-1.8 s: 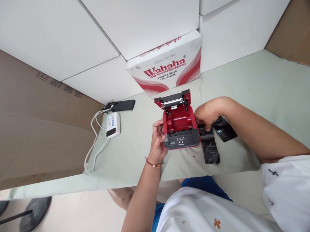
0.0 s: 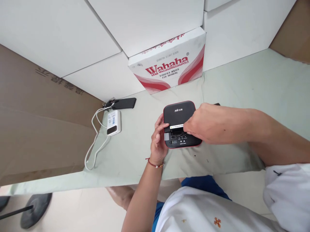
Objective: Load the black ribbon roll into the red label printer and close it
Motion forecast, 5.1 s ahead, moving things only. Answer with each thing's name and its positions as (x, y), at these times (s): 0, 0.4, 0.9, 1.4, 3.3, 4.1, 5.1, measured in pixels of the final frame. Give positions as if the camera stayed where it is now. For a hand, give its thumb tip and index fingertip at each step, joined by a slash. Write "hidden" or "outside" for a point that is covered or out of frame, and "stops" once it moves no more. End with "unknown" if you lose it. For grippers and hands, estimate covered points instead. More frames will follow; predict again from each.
black ribbon roll: (217, 105) (217, 105) (217, 105) (217, 105) hidden (179, 122) (183, 138)
black ribbon roll: (178, 132) (178, 132) (178, 132) (180, 123) (205, 121) stops
left hand: (158, 133)/(166, 125) (166, 135)/(163, 126) (168, 134)/(159, 121) (167, 134)/(163, 122) (167, 134)/(164, 121) (166, 134)/(164, 121) (156, 133)/(169, 127)
right hand: (198, 133)/(201, 136) (196, 130)/(200, 134) (194, 132)/(193, 135) (186, 123)/(182, 123) unknown

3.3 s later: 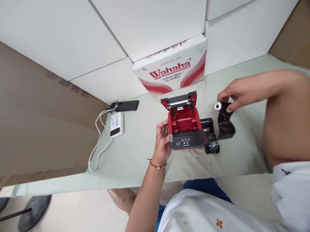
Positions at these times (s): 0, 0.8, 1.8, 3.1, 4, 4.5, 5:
black ribbon roll: hidden (181, 124) (186, 140) (186, 140) (213, 111) (232, 137) (232, 137)
black ribbon roll: (207, 123) (207, 123) (207, 123) (207, 123) (207, 123) (208, 122) (194, 125)
left hand: (170, 136)/(166, 124) (169, 136)/(166, 123) (160, 135)/(172, 129) (172, 135)/(159, 116) (172, 134)/(168, 119) (172, 134)/(168, 119) (169, 133)/(167, 120)

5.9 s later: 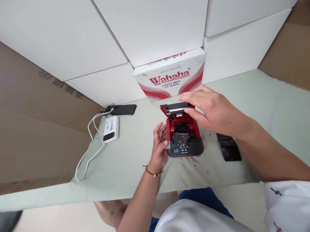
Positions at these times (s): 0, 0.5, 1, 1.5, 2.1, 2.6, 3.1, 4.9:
black ribbon roll: (226, 139) (226, 139) (226, 139) (226, 139) (226, 139) (226, 139) (226, 139) (224, 126)
black ribbon roll: (182, 129) (182, 129) (182, 129) (182, 131) (184, 149) (203, 159) stops
left hand: (167, 140)/(162, 124) (166, 146)/(158, 135) (180, 147)/(182, 143) (177, 145)/(183, 144) (185, 166)/(194, 163) (165, 143)/(172, 136) (171, 142)/(156, 113) (169, 142)/(165, 118)
right hand: (186, 111)/(176, 106) (188, 120)/(183, 121) (188, 121)/(183, 120) (190, 122)/(183, 121) (200, 135)/(196, 141) (199, 145)/(195, 147) (201, 153)/(185, 149) (224, 126)/(219, 119)

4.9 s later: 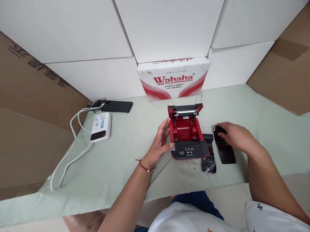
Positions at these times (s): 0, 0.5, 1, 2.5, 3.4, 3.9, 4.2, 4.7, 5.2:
black ribbon roll: (220, 131) (208, 139) (184, 134) (190, 149) (190, 149) (186, 134) (187, 135) (226, 139) (233, 157)
black ribbon roll: (207, 138) (207, 138) (207, 138) (207, 138) (207, 138) (207, 138) (207, 138) (207, 138) (197, 137)
left hand: (174, 144)/(169, 119) (174, 145)/(171, 122) (174, 144)/(172, 122) (168, 143)/(169, 131) (175, 145)/(160, 119) (174, 145)/(164, 119) (174, 145)/(168, 120) stops
right hand: (220, 131)/(215, 125) (209, 143)/(199, 136) (187, 134)/(187, 135) (200, 143)/(204, 148) (196, 137)/(193, 139) (188, 132)/(187, 134) (190, 134)/(188, 133) (223, 134)/(219, 132) unknown

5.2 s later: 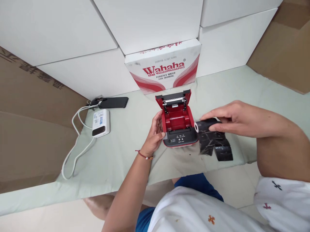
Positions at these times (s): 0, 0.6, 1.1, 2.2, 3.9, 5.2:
black ribbon roll: (187, 133) (176, 124) (178, 125) (179, 134) stops
black smartphone: (114, 102) (114, 102) (114, 102) (114, 102) (118, 112) (107, 120)
left hand: (166, 133)/(162, 112) (166, 134)/(162, 111) (180, 151)/(177, 130) (166, 141)/(163, 126) (123, 112)/(121, 107) (116, 113)/(99, 114)

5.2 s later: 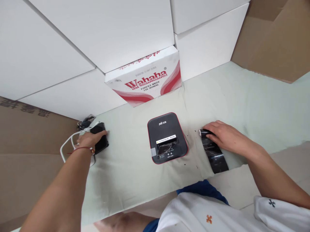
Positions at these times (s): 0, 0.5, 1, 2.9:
black ribbon roll: (167, 148) (167, 148) (167, 148) (163, 135)
right hand: (208, 134)/(202, 132) (208, 135)/(202, 132) (188, 134)/(180, 133) (168, 136)/(170, 134)

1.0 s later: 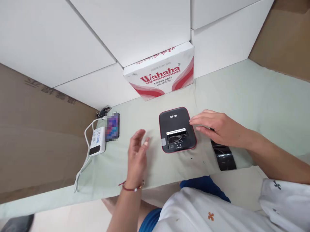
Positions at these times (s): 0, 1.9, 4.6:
black ribbon roll: (219, 143) (219, 143) (173, 129)
black ribbon roll: (176, 138) (174, 127) hidden
left hand: (147, 140)/(142, 131) (165, 140)/(162, 125) (162, 142)/(156, 127)
right hand: (198, 128)/(189, 127) (178, 129)/(179, 127) (177, 126)/(180, 130)

